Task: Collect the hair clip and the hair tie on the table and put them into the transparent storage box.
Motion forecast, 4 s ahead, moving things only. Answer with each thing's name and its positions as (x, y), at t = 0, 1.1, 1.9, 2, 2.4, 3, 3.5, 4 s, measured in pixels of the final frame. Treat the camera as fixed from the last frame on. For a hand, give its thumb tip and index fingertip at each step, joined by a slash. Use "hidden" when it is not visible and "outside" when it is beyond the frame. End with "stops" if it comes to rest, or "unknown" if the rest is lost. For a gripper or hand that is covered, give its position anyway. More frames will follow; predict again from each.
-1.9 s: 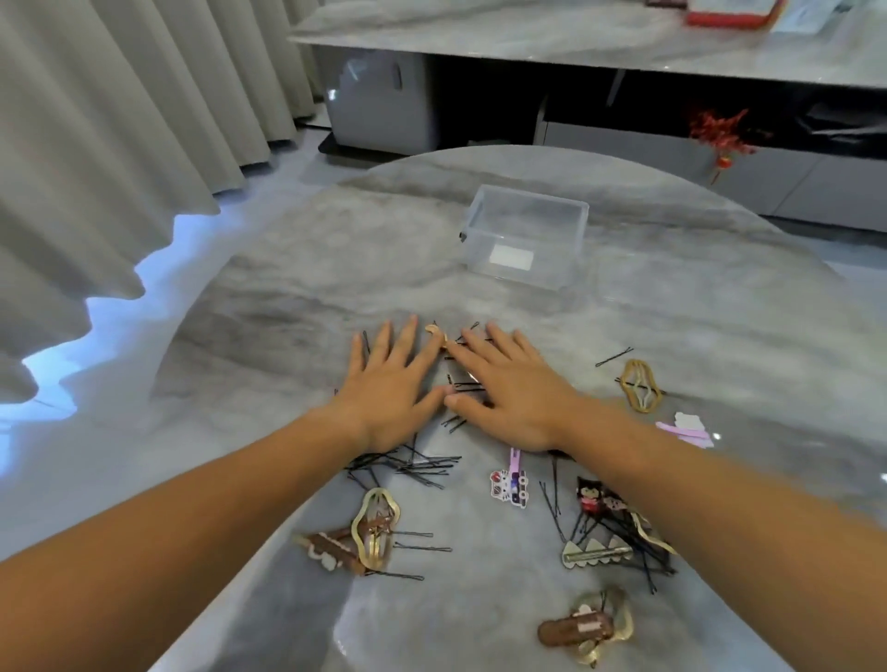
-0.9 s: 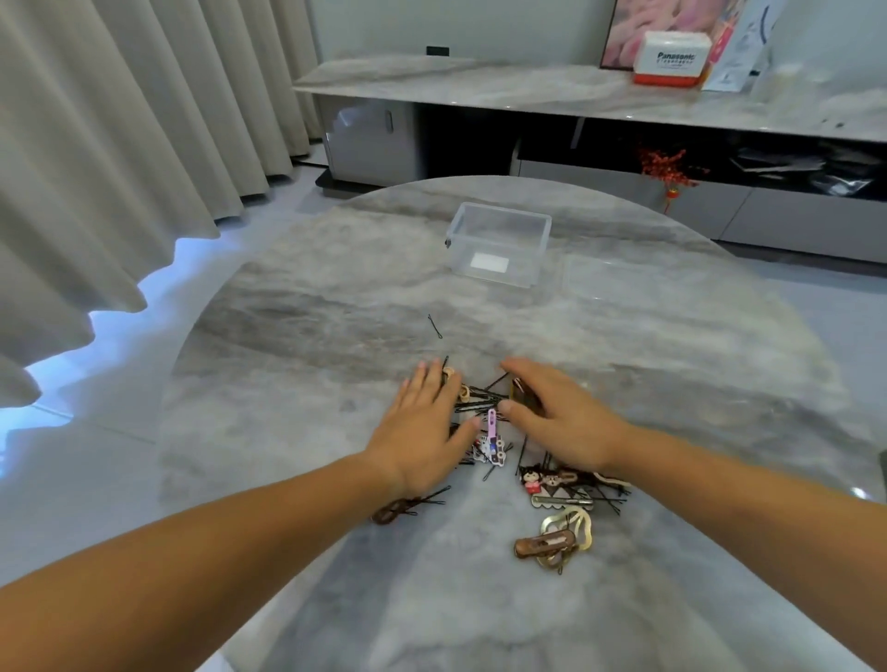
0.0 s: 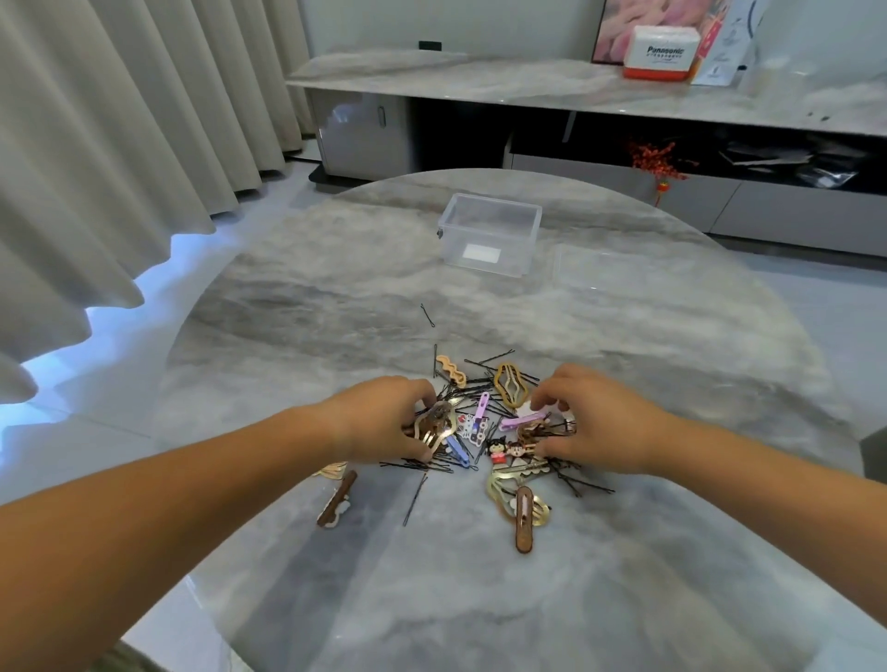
wavy peach hair clip: (450, 370) (450, 370) (450, 370) (450, 370) (450, 370) (462, 373) (397, 393) hidden
mustard snap hair clip: (510, 387) (510, 387) (510, 387) (510, 387) (510, 387) (505, 378) (503, 382) (524, 406)
red cartoon hair clip: (500, 452) (565, 425) hidden hidden hidden (516, 255) stops
gold snap hair clip: (434, 425) (462, 423) (458, 187) (464, 174) hidden hidden hidden hidden
pale gold snap hair clip: (543, 431) (539, 440) (515, 183) (501, 173) (483, 224) hidden hidden hidden
blue hair clip: (457, 448) (482, 451) (475, 185) (483, 173) hidden hidden hidden hidden
left hand: (435, 454)/(435, 404) (469, 454)/(463, 426) (469, 201)/(466, 208) (473, 187)/(465, 194) (481, 213)/(468, 204) (456, 372)/(464, 363) (381, 400)/(418, 371) (338, 511)/(324, 454)
right hand: (532, 450)/(526, 406) (546, 462)/(546, 429) (512, 201)/(516, 209) (510, 186)/(508, 195) (495, 204)/(491, 196) (501, 397)/(495, 370) (496, 400)/(497, 362) (506, 447)/(510, 421)

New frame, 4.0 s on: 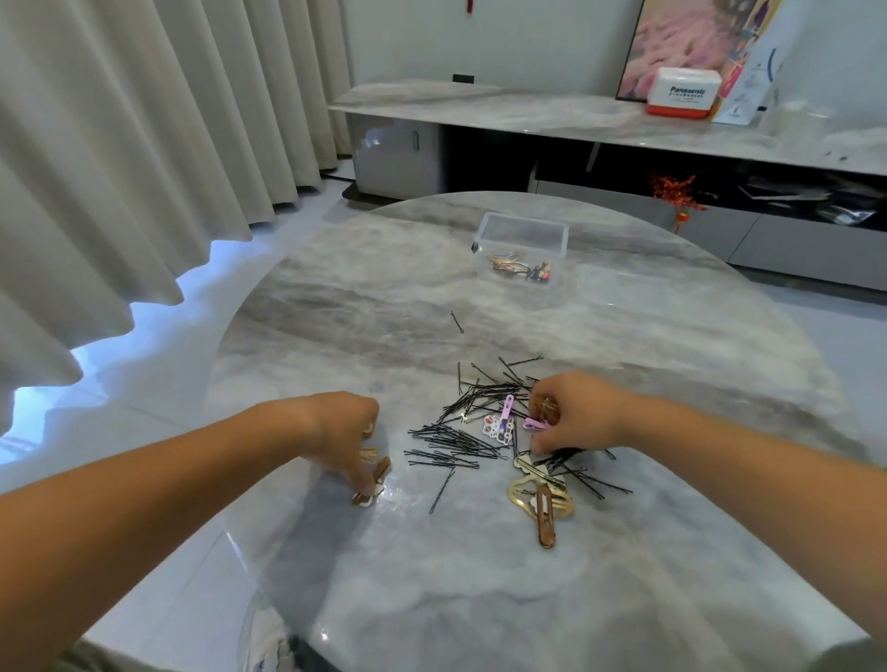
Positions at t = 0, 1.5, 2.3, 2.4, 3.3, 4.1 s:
mustard snap hair clip: (549, 409) (564, 337) hidden hidden hidden hidden
purple patterned hair clip: (502, 421) (536, 338) hidden hidden hidden hidden
lilac and white hair clip: (535, 424) (548, 372) hidden hidden hidden hidden
brown and white hair clip: (371, 481) (462, 328) hidden hidden hidden hidden
brown and gold hair clips: (543, 506) (543, 506) hidden hidden (541, 477) (551, 449)
cream scalloped hair clip: (539, 474) (539, 474) hidden hidden (533, 469) (540, 446)
small tan hair clip: (367, 454) (367, 454) (367, 454) (367, 454) (364, 448) (457, 427)
left hand: (374, 492)/(361, 441) (466, 342)/(459, 334) (507, 222)/(504, 216) (499, 236)/(493, 234) (358, 460)/(361, 453) (458, 440)/(452, 424)
right hand: (531, 445)/(535, 422) (530, 355)/(560, 359) (533, 227)/(542, 218) (540, 237)/(546, 236) (533, 507)/(538, 464) (543, 468)/(548, 442)

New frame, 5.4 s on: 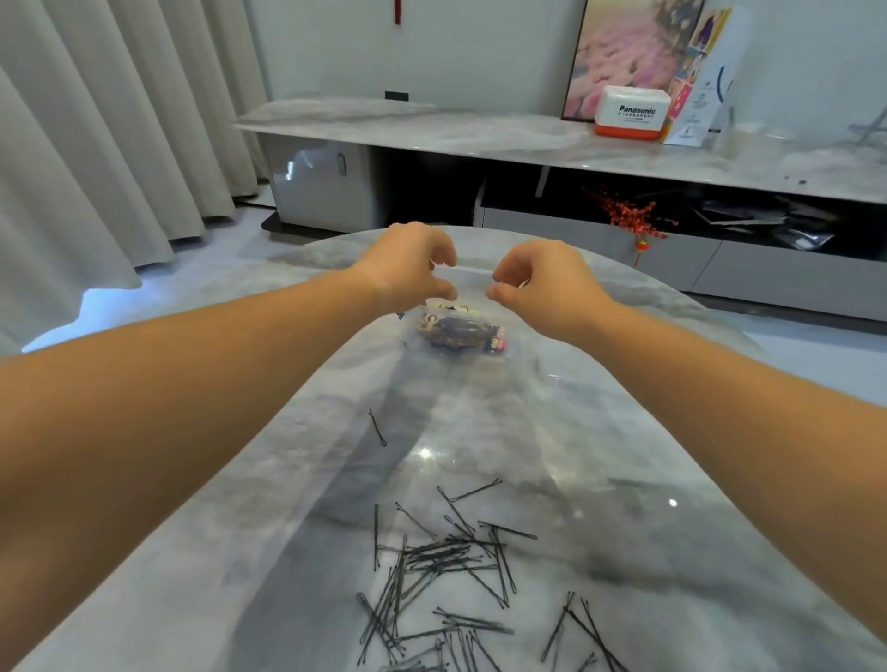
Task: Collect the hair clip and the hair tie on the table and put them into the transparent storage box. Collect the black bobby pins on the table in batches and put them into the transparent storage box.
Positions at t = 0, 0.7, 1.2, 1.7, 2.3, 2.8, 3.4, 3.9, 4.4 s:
bunch of black bobby pins: hidden (385, 601) (411, 542) (440, 260) hidden hidden hidden hidden hidden
bunch of black bobby pins: hidden (499, 593) (491, 543) (472, 275) hidden hidden hidden hidden hidden
bunch of black bobby pins: hidden hidden hidden (425, 555) (425, 555) (428, 564) (408, 414) (439, 262) hidden
bunch of black bobby pins: hidden hidden (459, 548) (459, 548) (459, 548) (463, 563) (491, 399) (470, 264) hidden
left hand: (458, 295)/(449, 267) (414, 600)/(385, 553) (413, 531)/(417, 525) (444, 261)/(443, 258) (446, 403)/(433, 389) (410, 589)/(416, 574) (404, 427)/(399, 422) (440, 264)/(438, 260) (411, 300)/(412, 300)
right hand: (488, 289)/(497, 281) (476, 605)/(483, 573) (507, 545)/(507, 545) (486, 291)/(491, 292) (475, 454)/(475, 423) (471, 580)/(473, 575) (507, 429)/(514, 431) (486, 274)/(487, 278) (458, 339)/(456, 354)

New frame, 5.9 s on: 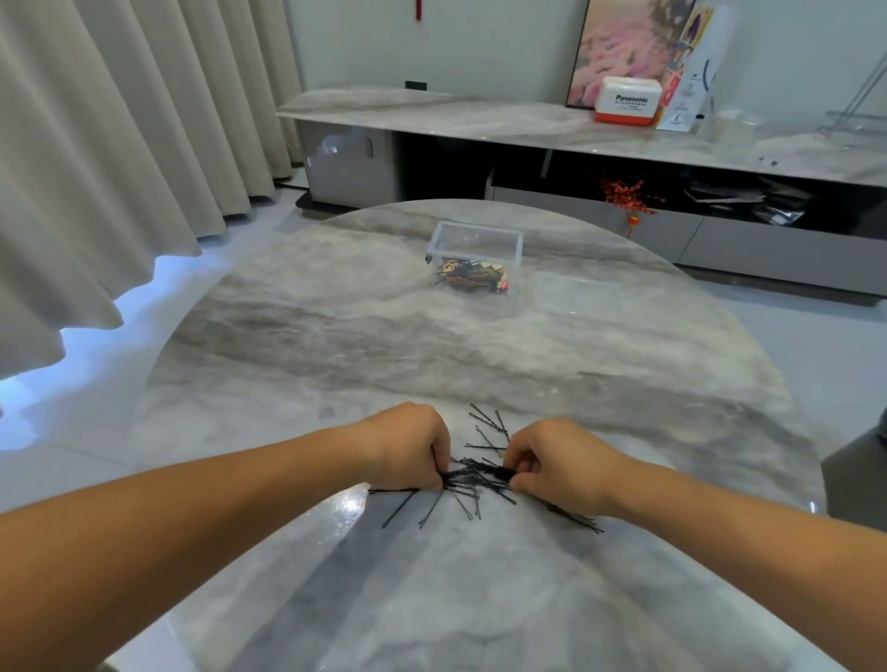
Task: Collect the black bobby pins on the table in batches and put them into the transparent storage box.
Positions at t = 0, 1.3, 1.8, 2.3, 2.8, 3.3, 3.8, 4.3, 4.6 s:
bunch of black bobby pins: (452, 478) (463, 216) hidden hidden hidden hidden hidden hidden hidden
bunch of black bobby pins: (502, 474) (486, 216) hidden hidden hidden hidden hidden hidden hidden
bunch of black bobby pins: hidden hidden hidden hidden (448, 475) (454, 447) (437, 312) (462, 201) (462, 238)
bunch of black bobby pins: hidden hidden hidden hidden (490, 478) (489, 446) (517, 329) (478, 215) hidden
left hand: (439, 479)/(446, 469) (449, 222)/(453, 223) (451, 237)/(450, 237) (437, 445)/(447, 428) (442, 475)/(445, 470) (440, 454)/(442, 461) (441, 317)/(438, 314) (460, 209)/(459, 212) (470, 240)/(463, 237)
right hand: (511, 477)/(503, 467) (490, 226)/(491, 228) (498, 232)/(499, 232) (500, 499)/(507, 447) (477, 509)/(491, 467) (508, 468)/(509, 469) (519, 340)/(521, 339) (488, 223)/(488, 225) (489, 231)/(491, 232)

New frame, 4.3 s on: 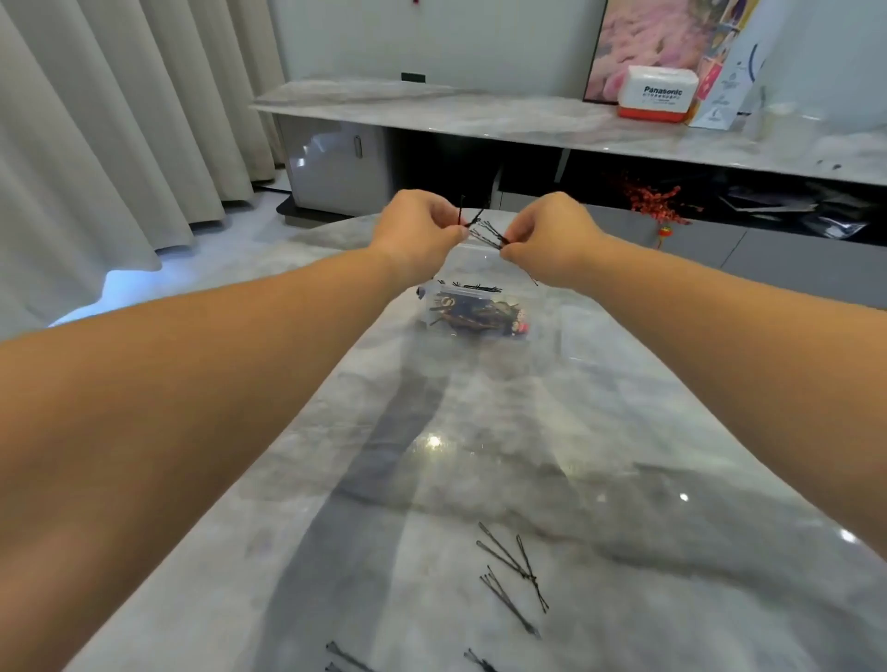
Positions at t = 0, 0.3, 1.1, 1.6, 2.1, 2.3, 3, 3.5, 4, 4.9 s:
bunch of black bobby pins: (467, 216) (467, 265) hidden hidden hidden hidden hidden hidden hidden hidden
bunch of black bobby pins: outside outside outside outside outside (412, 604) (474, 237) hidden hidden hidden
bunch of black bobby pins: outside outside outside outside (522, 650) (520, 584) (491, 235) hidden hidden hidden
bunch of black bobby pins: hidden hidden hidden hidden hidden hidden (508, 572) (508, 572) (489, 588) outside
left hand: (465, 227)/(463, 231) (477, 267)/(468, 264) (407, 643)/(429, 591) outside outside (441, 597)/(441, 597) (467, 241)/(469, 247) (450, 277)/(448, 280) (412, 572)/(430, 559) outside
right hand: (502, 247)/(503, 249) (503, 257)/(506, 258) outside/(526, 664) outside outside/(552, 666) (541, 615)/(554, 610) (496, 239)/(499, 247) (537, 279)/(535, 295) (492, 624)/(482, 595) outside

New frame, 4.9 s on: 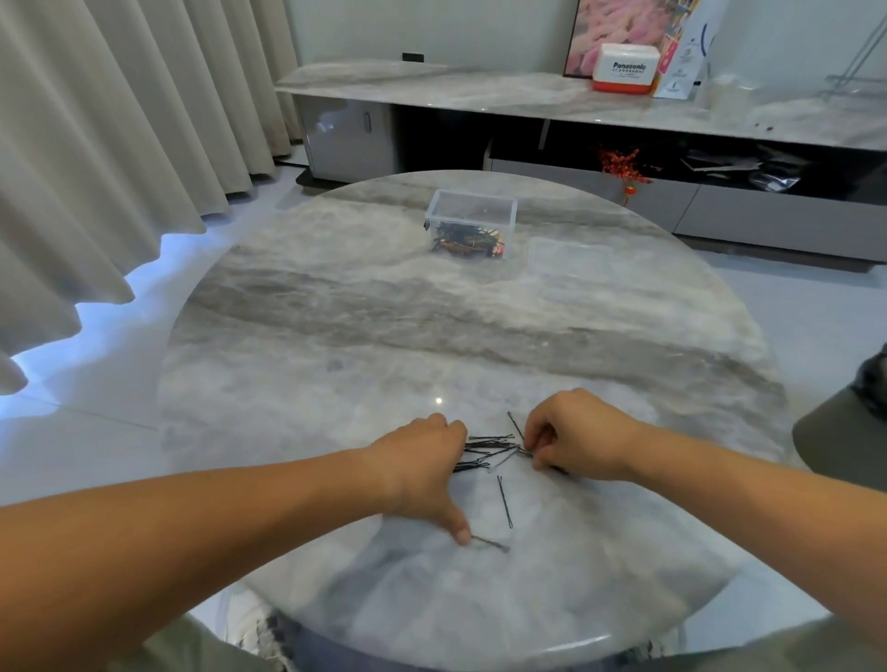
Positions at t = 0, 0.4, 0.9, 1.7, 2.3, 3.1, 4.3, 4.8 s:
bunch of black bobby pins: (470, 464) (462, 458) (467, 458) (464, 412) (460, 205) hidden hidden hidden
bunch of black bobby pins: (491, 443) (491, 441) (486, 456) (494, 406) (510, 212) hidden hidden hidden
bunch of black bobby pins: hidden hidden hidden (413, 476) hidden hidden (428, 460) (431, 458)
bunch of black bobby pins: hidden hidden hidden (531, 449) hidden hidden (503, 422) (502, 433)
left hand: (469, 536)/(455, 454) (450, 453)/(450, 424) (458, 451)/(455, 452) (442, 415)/(443, 416) (443, 217)/(441, 216) (439, 231)/(441, 233) (397, 456)/(406, 461) (400, 458)/(406, 450)
right hand: (537, 461)/(526, 448) (504, 453)/(511, 405) (492, 459)/(489, 450) (508, 418)/(506, 413) (514, 218)/(517, 212) (506, 244)/(504, 244) (522, 430)/(515, 423) (518, 444)/(512, 441)

